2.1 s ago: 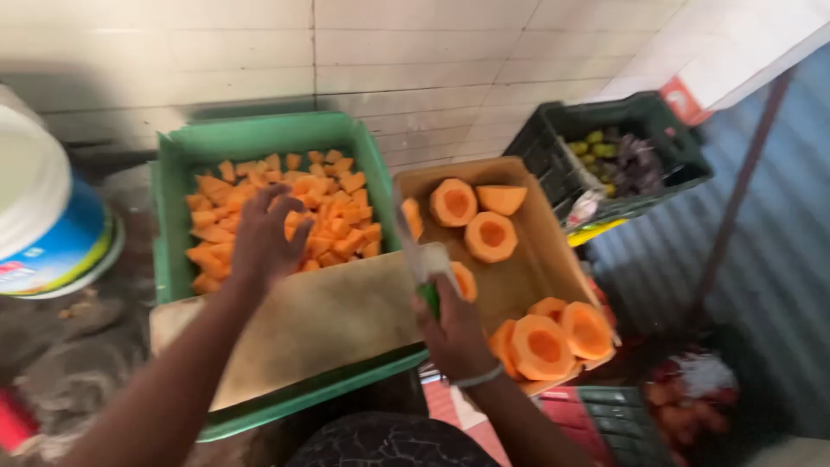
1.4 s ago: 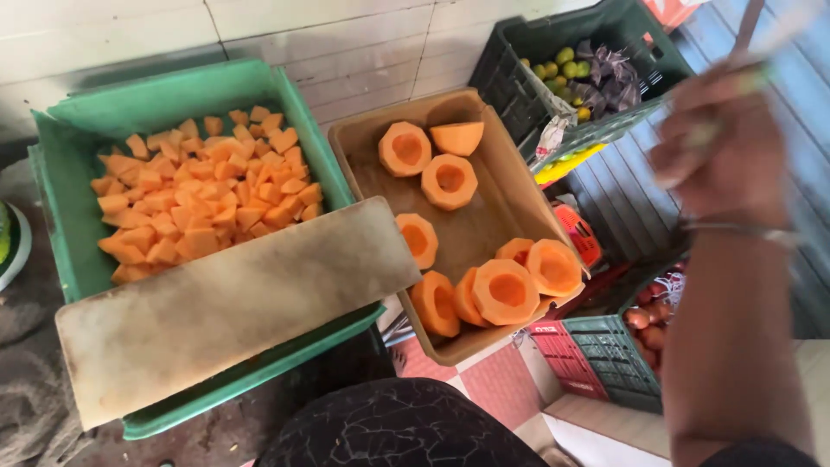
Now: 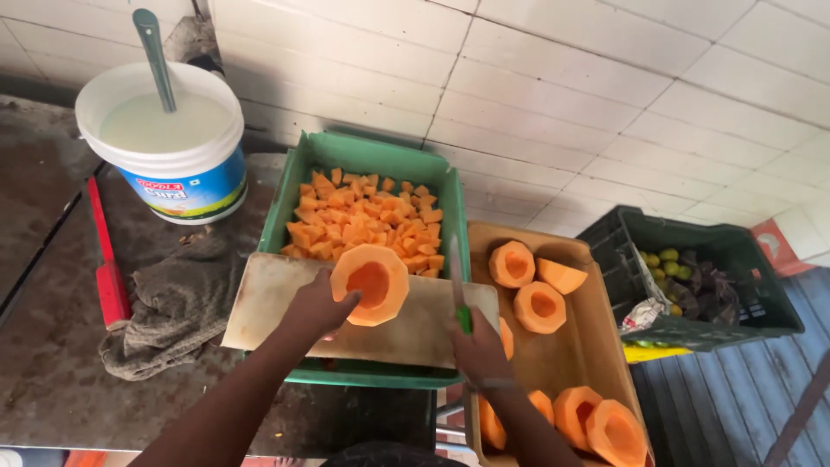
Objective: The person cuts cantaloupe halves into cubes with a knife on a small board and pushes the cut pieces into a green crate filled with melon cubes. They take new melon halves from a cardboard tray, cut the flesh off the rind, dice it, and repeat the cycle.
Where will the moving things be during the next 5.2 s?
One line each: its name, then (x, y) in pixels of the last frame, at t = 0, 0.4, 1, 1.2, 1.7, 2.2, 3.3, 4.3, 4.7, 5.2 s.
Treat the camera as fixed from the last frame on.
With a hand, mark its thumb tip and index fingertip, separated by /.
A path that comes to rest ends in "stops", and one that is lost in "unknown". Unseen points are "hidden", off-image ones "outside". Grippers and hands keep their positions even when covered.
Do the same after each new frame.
green-handled knife: (459, 285) (405, 315) (387, 313) (385, 325) (377, 296) (382, 360) (349, 329) (346, 328) (444, 346) (406, 333)
peeled cantaloupe half: (370, 284) (398, 296) (396, 303) (393, 293) (415, 302) stops
cantaloupe slice: hidden hidden hidden hidden (362, 315) (365, 320) (329, 300) (322, 297) hidden hidden
cantaloupe slice: hidden hidden hidden hidden hidden (378, 315) (378, 316) (378, 316) (378, 316) (346, 302)
left hand: (361, 294)/(337, 273) (381, 301)/(354, 297) (373, 302)/(351, 268) (369, 297)/(349, 262) (354, 310)/(342, 299) (358, 310)/(343, 282) (318, 339)/(301, 294) (304, 324)/(297, 302) (384, 260)/(390, 233) (342, 304)/(337, 276)
right hand: (450, 324)/(452, 317) (413, 361)/(420, 349) (405, 357)/(410, 347) (397, 369)/(400, 367) (387, 341)/(398, 335) (392, 388)/(398, 368) (364, 352)/(363, 346) (358, 360)/(365, 348) (433, 391)/(447, 375) (409, 381)/(414, 365)

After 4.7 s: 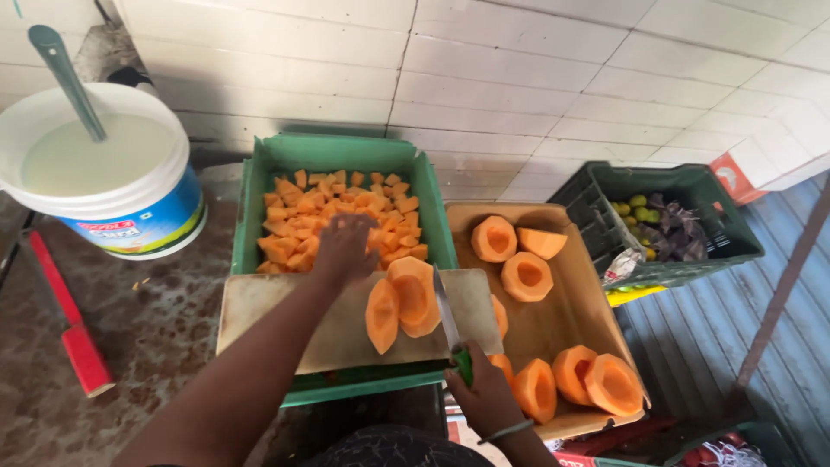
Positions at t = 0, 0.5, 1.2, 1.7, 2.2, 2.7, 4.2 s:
green-handled knife: (450, 327) (410, 322) (359, 322) (350, 311) (428, 320) (510, 336) (430, 335)
cantaloupe slice: (381, 315) (346, 305) (342, 311) (338, 316) (357, 272) hidden hidden
left hand: (373, 253)/(374, 225) (340, 305)/(329, 278) (336, 323)/(311, 303) (331, 334)/(311, 328) (374, 296)/(372, 269) (431, 284)/(437, 260) (385, 297)/(372, 281)
right hand: (448, 372)/(458, 354) (423, 368)/(424, 351) (387, 360)/(390, 348) (374, 353)/(379, 333) (429, 364)/(438, 353) (501, 376)/(499, 365) (439, 375)/(446, 363)

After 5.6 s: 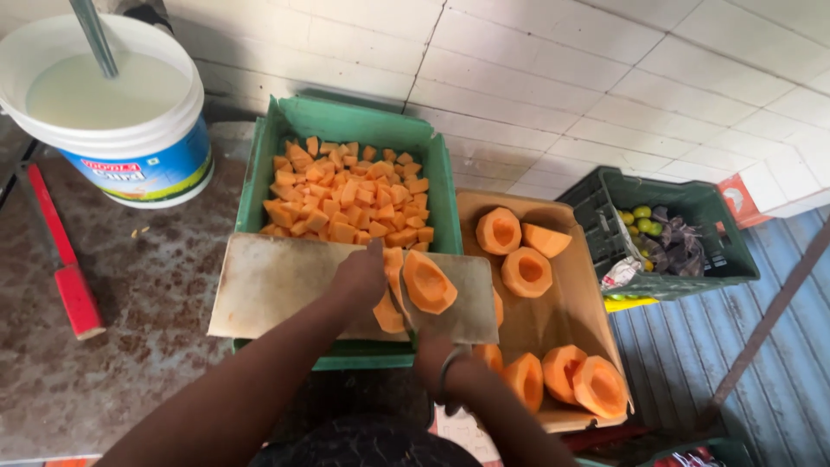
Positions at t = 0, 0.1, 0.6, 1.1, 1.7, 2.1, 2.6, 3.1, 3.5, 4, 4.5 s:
green-handled knife: (409, 318) (411, 321) (478, 353) (406, 307) (378, 307) (367, 297) (344, 317) (373, 315) (483, 329) (469, 316) (432, 275)
peeled cantaloupe half: (428, 282) (428, 282) (428, 282) (428, 282) (428, 282) (428, 282) (428, 282) (428, 282) (428, 282) (420, 288) (408, 293)
cantaloupe wedge: (389, 292) (394, 289) (390, 286) (361, 296) (351, 289) (349, 295) (347, 290) (351, 297) (392, 250) hidden hidden
left hand: (381, 271)/(373, 246) (381, 273)/(372, 247) (374, 285)/(406, 243) (339, 311)/(336, 280) (341, 306)/(330, 279) (332, 325)/(316, 299) (324, 328)/(300, 300) (318, 320)/(300, 286) (397, 258)/(395, 230) (408, 295)/(404, 279) (398, 286)/(387, 284)
right hand: (428, 372)/(426, 353) (418, 370)/(424, 335) (475, 405)/(475, 401) (411, 348)/(415, 341) (399, 338)/(401, 327) (387, 341)/(393, 324) (369, 359)/(371, 344) (379, 355)/(386, 342) (469, 366)/(474, 356) (466, 354)/(464, 353) (441, 319)/(446, 311)

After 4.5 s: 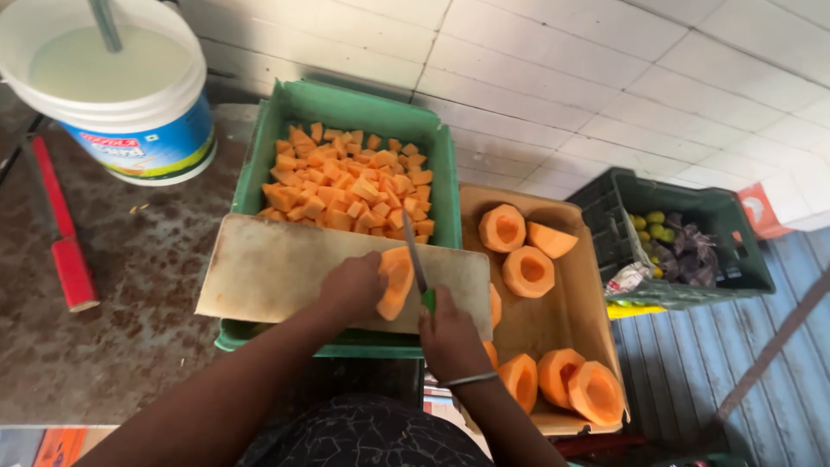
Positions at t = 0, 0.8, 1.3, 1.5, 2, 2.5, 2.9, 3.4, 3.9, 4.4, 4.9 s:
green-handled knife: (418, 263) (429, 308) (405, 290) (398, 284) (465, 283) (438, 256) (406, 234) (395, 281) (396, 284) (366, 275) (430, 333)
peeled cantaloupe half: (394, 282) (395, 277) (399, 286) (397, 284) (401, 281) (399, 284) (375, 278) (389, 278) (406, 269) (375, 276) (367, 276)
left hand: (385, 274)/(374, 271) (388, 287)/(387, 272) (386, 281)/(369, 246) (379, 290)/(366, 255) (372, 290)/(381, 241) (373, 297)/(402, 257) (355, 291)/(357, 264) (360, 277)/(361, 267) (370, 266)/(368, 261) (332, 286)/(328, 280) (330, 285)/(323, 265)
right hand: (424, 308)/(430, 301) (425, 348)/(430, 337) (413, 348)/(420, 329) (412, 333)/(415, 326) (432, 322)/(449, 331) (396, 307)/(423, 287) (372, 285)/(397, 263) (406, 324)/(412, 314) (413, 327)/(418, 318) (376, 322)/(385, 305) (431, 341)/(440, 334)

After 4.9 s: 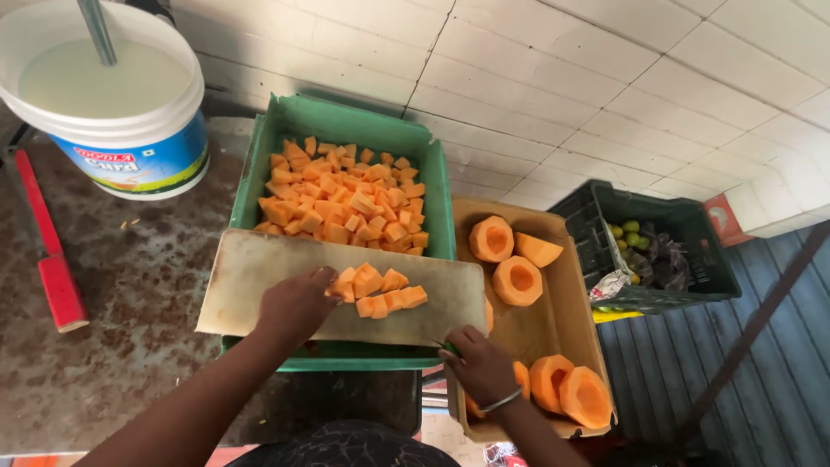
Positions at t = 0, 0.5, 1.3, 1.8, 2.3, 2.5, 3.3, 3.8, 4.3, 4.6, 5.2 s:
green-handled knife: (438, 345) (366, 245) (527, 348) (532, 331) (545, 324) (571, 298) (403, 303) (384, 292) (397, 305) (365, 297) (373, 313)
peeled cantaloupe half: (377, 291) (360, 239) hidden hidden hidden hidden hidden hidden hidden hidden hidden
peeled cantaloupe half: (519, 380) (519, 380) (549, 374) (525, 370) (521, 357) (550, 322) (387, 281) (389, 285) (342, 286) stops
left hand: (340, 300)/(333, 280) (333, 251)/(333, 228) (312, 278)/(305, 254) (365, 331)/(361, 324) (342, 337)/(339, 336) (362, 313)/(362, 317) (362, 287)/(339, 276) (364, 288)/(344, 268) (341, 287)/(321, 268) (345, 289)/(328, 280) (342, 288)/(327, 276)
right hand: (440, 353)/(448, 346) (384, 256)/(391, 245) (511, 384)/(531, 392) (515, 355)/(529, 374) (518, 345)/(521, 359) (533, 330)/(537, 319) (411, 347)/(416, 337) (397, 334)/(404, 328) (399, 338)/(407, 328) (374, 342)/(382, 334) (378, 352)/(386, 338)

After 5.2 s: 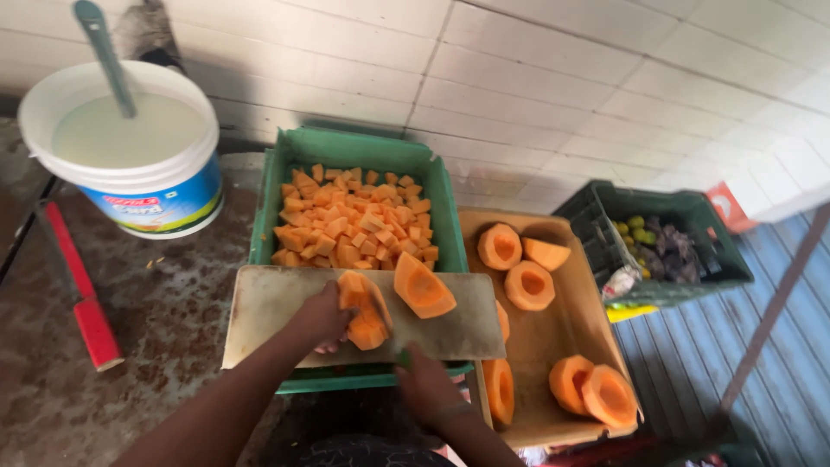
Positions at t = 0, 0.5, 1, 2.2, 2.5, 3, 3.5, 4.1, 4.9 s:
green-handled knife: (389, 331) (445, 325) (378, 305) (363, 322) (363, 338) (480, 342) (491, 346) (481, 336) (439, 312)
peeled cantaloupe half: (363, 310) (368, 326) (362, 308) (362, 298) (366, 300) (383, 281) hidden hidden hidden
cantaloupe quarter: (423, 287) (423, 287) (423, 287) (423, 287) (423, 287) (423, 287) (426, 286) (431, 313) (426, 325)
left hand: (357, 309)/(341, 298) (334, 345)/(392, 318) (338, 327)/(328, 299) (327, 324)/(314, 296) (326, 327)/(320, 304) (399, 295)/(383, 250) (413, 278)/(433, 259) (414, 303)/(401, 283) (414, 317)/(399, 296)
right hand: (399, 369)/(405, 354) (441, 363)/(441, 370) (394, 359)/(400, 342) (380, 350)/(385, 345) (380, 371)/(381, 360) (464, 381)/(471, 376) (478, 379)/(481, 381) (472, 371)/(474, 373) (447, 353)/(451, 344)

